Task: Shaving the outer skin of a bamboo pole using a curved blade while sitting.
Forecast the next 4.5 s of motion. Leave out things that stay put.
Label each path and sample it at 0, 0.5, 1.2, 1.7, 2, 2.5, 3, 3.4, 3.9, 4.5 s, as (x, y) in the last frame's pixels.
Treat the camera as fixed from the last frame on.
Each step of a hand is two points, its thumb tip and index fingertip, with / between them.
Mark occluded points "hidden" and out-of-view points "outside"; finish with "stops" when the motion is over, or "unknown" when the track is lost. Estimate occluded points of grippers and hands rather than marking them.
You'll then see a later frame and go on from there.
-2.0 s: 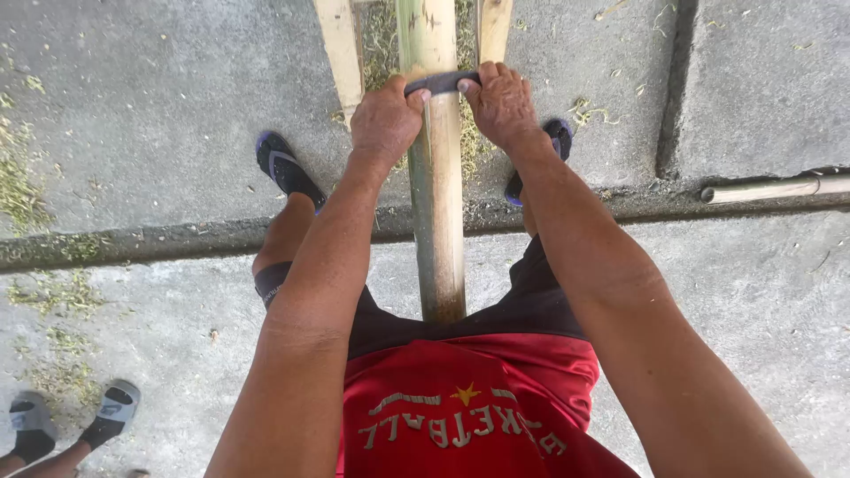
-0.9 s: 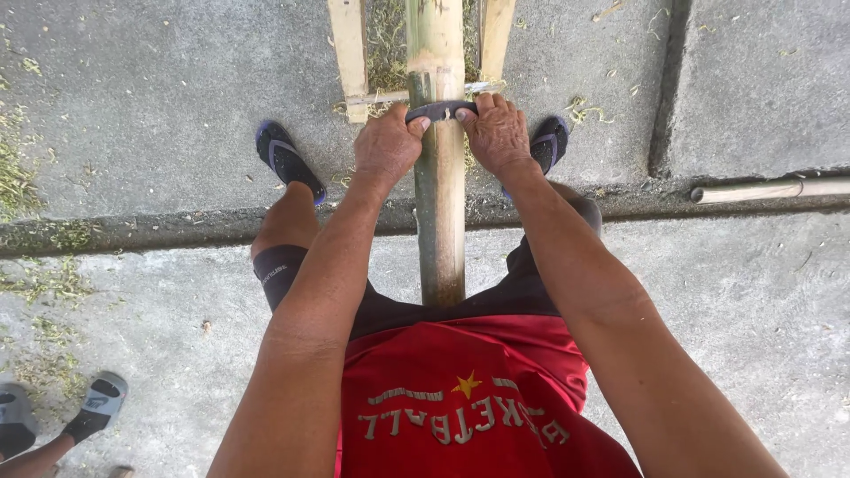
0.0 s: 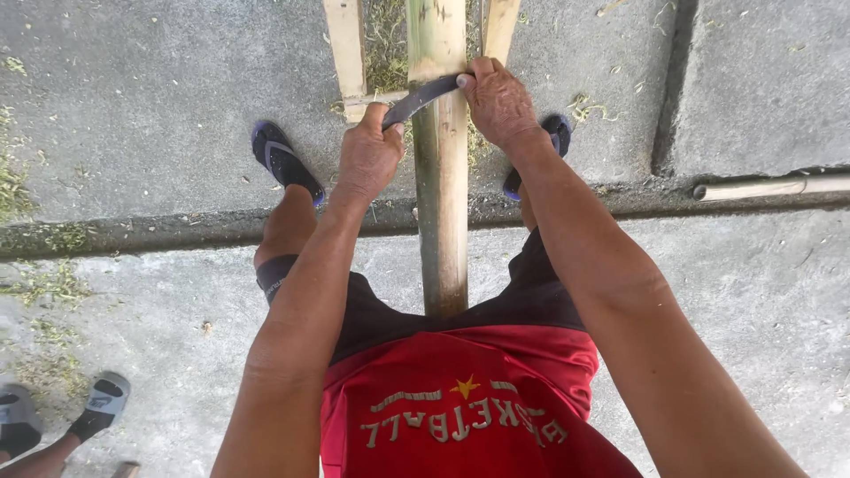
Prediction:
curved dark metal blade: (422, 96) (430, 89) (431, 120) (428, 168) (431, 194) (433, 243) (435, 110) (434, 108) (433, 102) (437, 135)
left hand: (398, 127)/(391, 116) (407, 111)/(397, 120) (410, 138)/(401, 150) (408, 187)/(397, 193) (410, 214)/(398, 218) (411, 257)/(398, 258) (417, 121)/(408, 137) (418, 125)/(407, 134) (415, 119)/(405, 134) (417, 135)/(404, 140)
right hand: (462, 76)/(473, 72) (462, 71)/(471, 71) (466, 114)/(474, 115) (463, 159)/(471, 154) (465, 191)/(472, 187) (467, 248)/(478, 249) (457, 95)/(466, 105) (460, 97)/(468, 104) (456, 89)/(469, 93) (464, 139)/(473, 141)

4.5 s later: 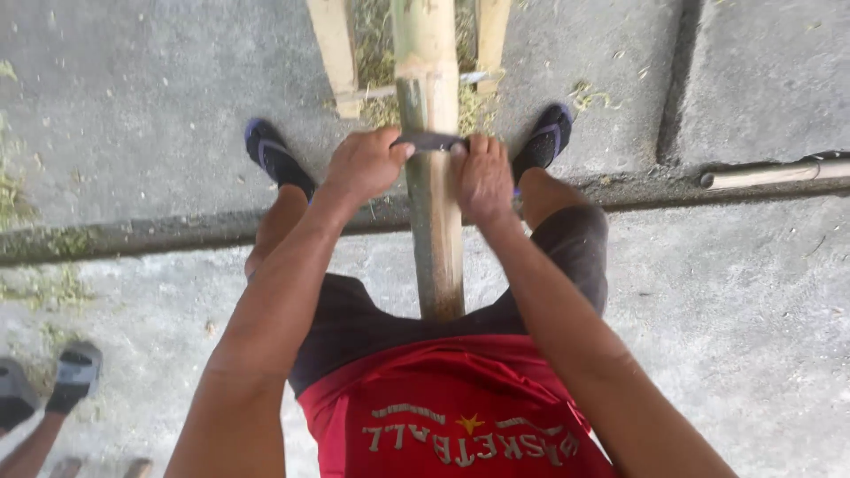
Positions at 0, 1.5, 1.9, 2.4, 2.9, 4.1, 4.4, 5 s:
curved dark metal blade: (430, 141) (433, 171) (425, 139) (427, 149) (426, 157) (434, 206) (437, 225) (426, 172)
left hand: (408, 143)/(395, 148) (414, 179)/(401, 185) (403, 151)/(400, 166) (406, 161)/(394, 177) (406, 166)/(400, 178) (417, 218)/(403, 221) (421, 240)/(408, 241) (411, 185)/(400, 191)
right hand: (459, 142)/(469, 143) (462, 163)/(470, 163) (455, 128)/(466, 131) (453, 139)/(465, 145) (455, 147)/(464, 155) (457, 198)/(468, 194) (464, 221)/(472, 217) (453, 162)/(466, 161)

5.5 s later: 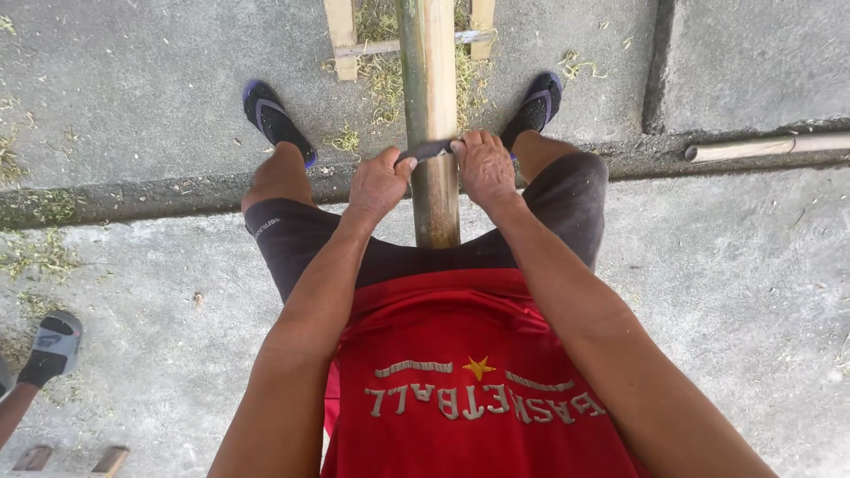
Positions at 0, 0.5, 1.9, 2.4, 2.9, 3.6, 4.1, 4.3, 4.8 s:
curved dark metal blade: (429, 149) (429, 177) (435, 205) (432, 51) (430, 17) (429, 37) (433, 38) (430, 30) (430, 75)
left hand: (414, 160)/(402, 167) (413, 188)/(399, 192) (416, 210)/(404, 211) (410, 64)/(401, 84) (409, 29)/(400, 44) (407, 30)/(395, 38) (411, 35)/(400, 49) (405, 38)/(400, 52) (408, 81)/(401, 95)
right hand: (455, 143)/(467, 144) (456, 170)/(466, 170) (459, 197)/(467, 185) (461, 40)/(476, 46) (465, 9)/(482, 17) (464, 17)/(480, 22) (466, 22)/(475, 36) (464, 15)/(474, 33) (461, 58)/(475, 68)

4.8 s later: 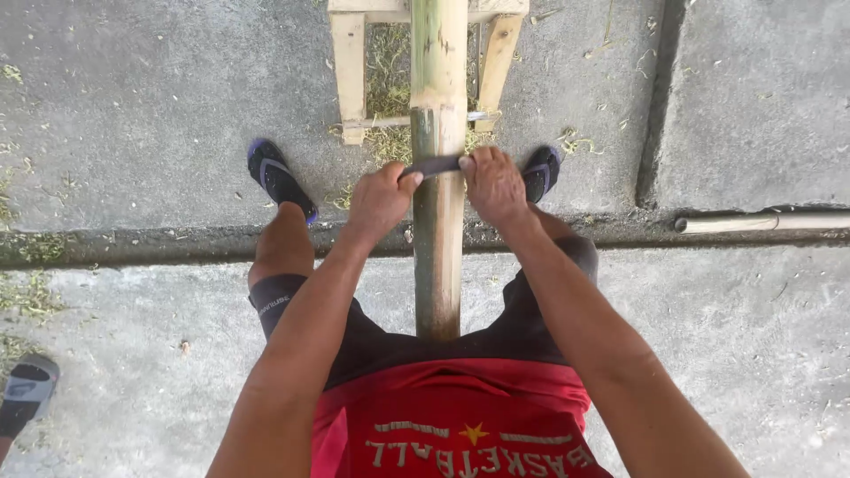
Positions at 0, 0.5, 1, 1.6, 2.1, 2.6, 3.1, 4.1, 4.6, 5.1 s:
curved dark metal blade: (436, 165) (439, 121) (442, 134) (437, 133) (435, 154) (437, 153) (438, 158) (438, 187) (439, 183) (438, 193)
left hand: (416, 170)/(408, 179) (418, 145)/(407, 159) (418, 148)/(412, 160) (420, 147)/(411, 159) (416, 158)/(411, 170) (420, 163)/(407, 173) (419, 167)/(410, 177) (420, 192)/(408, 205) (420, 189)/(407, 204) (417, 205)/(403, 219)
right hand: (464, 152)/(475, 159) (472, 129)/(480, 138) (471, 124)/(480, 134) (468, 120)/(476, 125) (469, 132)/(479, 143) (467, 138)/(477, 144) (464, 143)/(474, 151) (470, 170)/(478, 168) (465, 158)/(475, 159) (463, 185)/(468, 183)

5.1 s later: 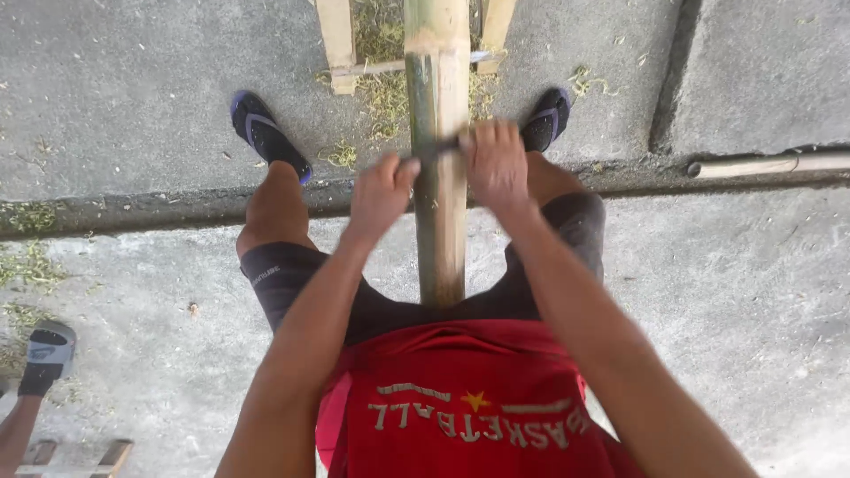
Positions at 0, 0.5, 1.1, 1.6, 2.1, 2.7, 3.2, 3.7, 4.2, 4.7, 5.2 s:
curved dark metal blade: (436, 149) (436, 76) (433, 107) (436, 93) (439, 159) (436, 149) (433, 138) (437, 169) (433, 166) (433, 135) (435, 172)
left hand: (413, 163)/(399, 178) (414, 94)/(405, 112) (412, 125)/(406, 144) (421, 104)/(411, 118) (425, 173)/(414, 184) (416, 171)/(410, 183) (418, 163)/(408, 175) (417, 175)/(404, 185) (416, 177)/(407, 188) (417, 156)/(407, 161) (417, 172)/(403, 177)
right hand: (463, 140)/(468, 137) (468, 53)/(479, 64) (463, 87)/(479, 99) (470, 77)/(484, 83) (470, 150)/(482, 145) (465, 134)/(477, 144) (463, 126)/(476, 127) (465, 164)/(478, 160) (463, 156)/(475, 154) (461, 122)/(474, 123) (459, 162)/(472, 153)

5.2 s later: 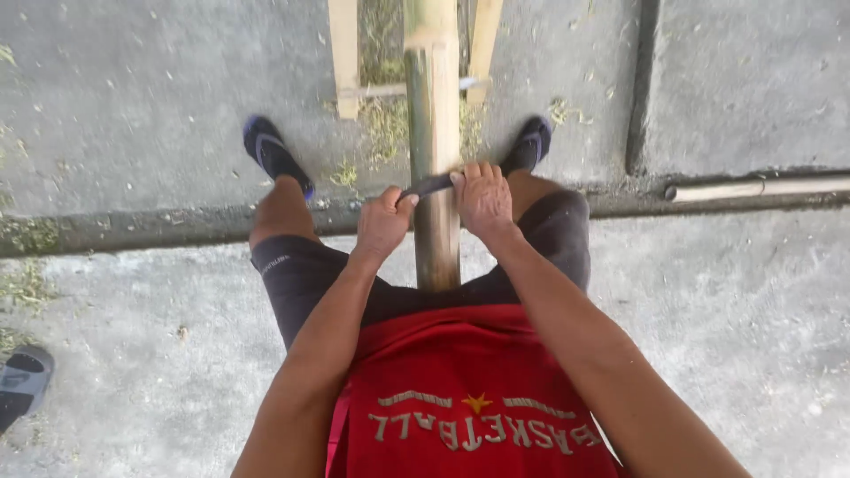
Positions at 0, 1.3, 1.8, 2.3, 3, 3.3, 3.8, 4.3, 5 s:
curved dark metal blade: (430, 185) (426, 232) (430, 212) (429, 233) (430, 204) (429, 125) (436, 207) stops
left hand: (414, 184)/(400, 190) (412, 244)/(402, 243) (413, 223)/(398, 224) (413, 243)/(399, 247) (411, 214)/(399, 216) (412, 138)/(397, 145) (419, 221)/(406, 221) (418, 225)/(409, 230) (415, 225)/(411, 231)
right hand: (453, 175)/(465, 168) (451, 226)/(463, 230) (453, 208)/(463, 207) (452, 225)/(464, 226) (453, 204)/(466, 199) (456, 125)/(471, 125) (461, 207)/(472, 195) stops

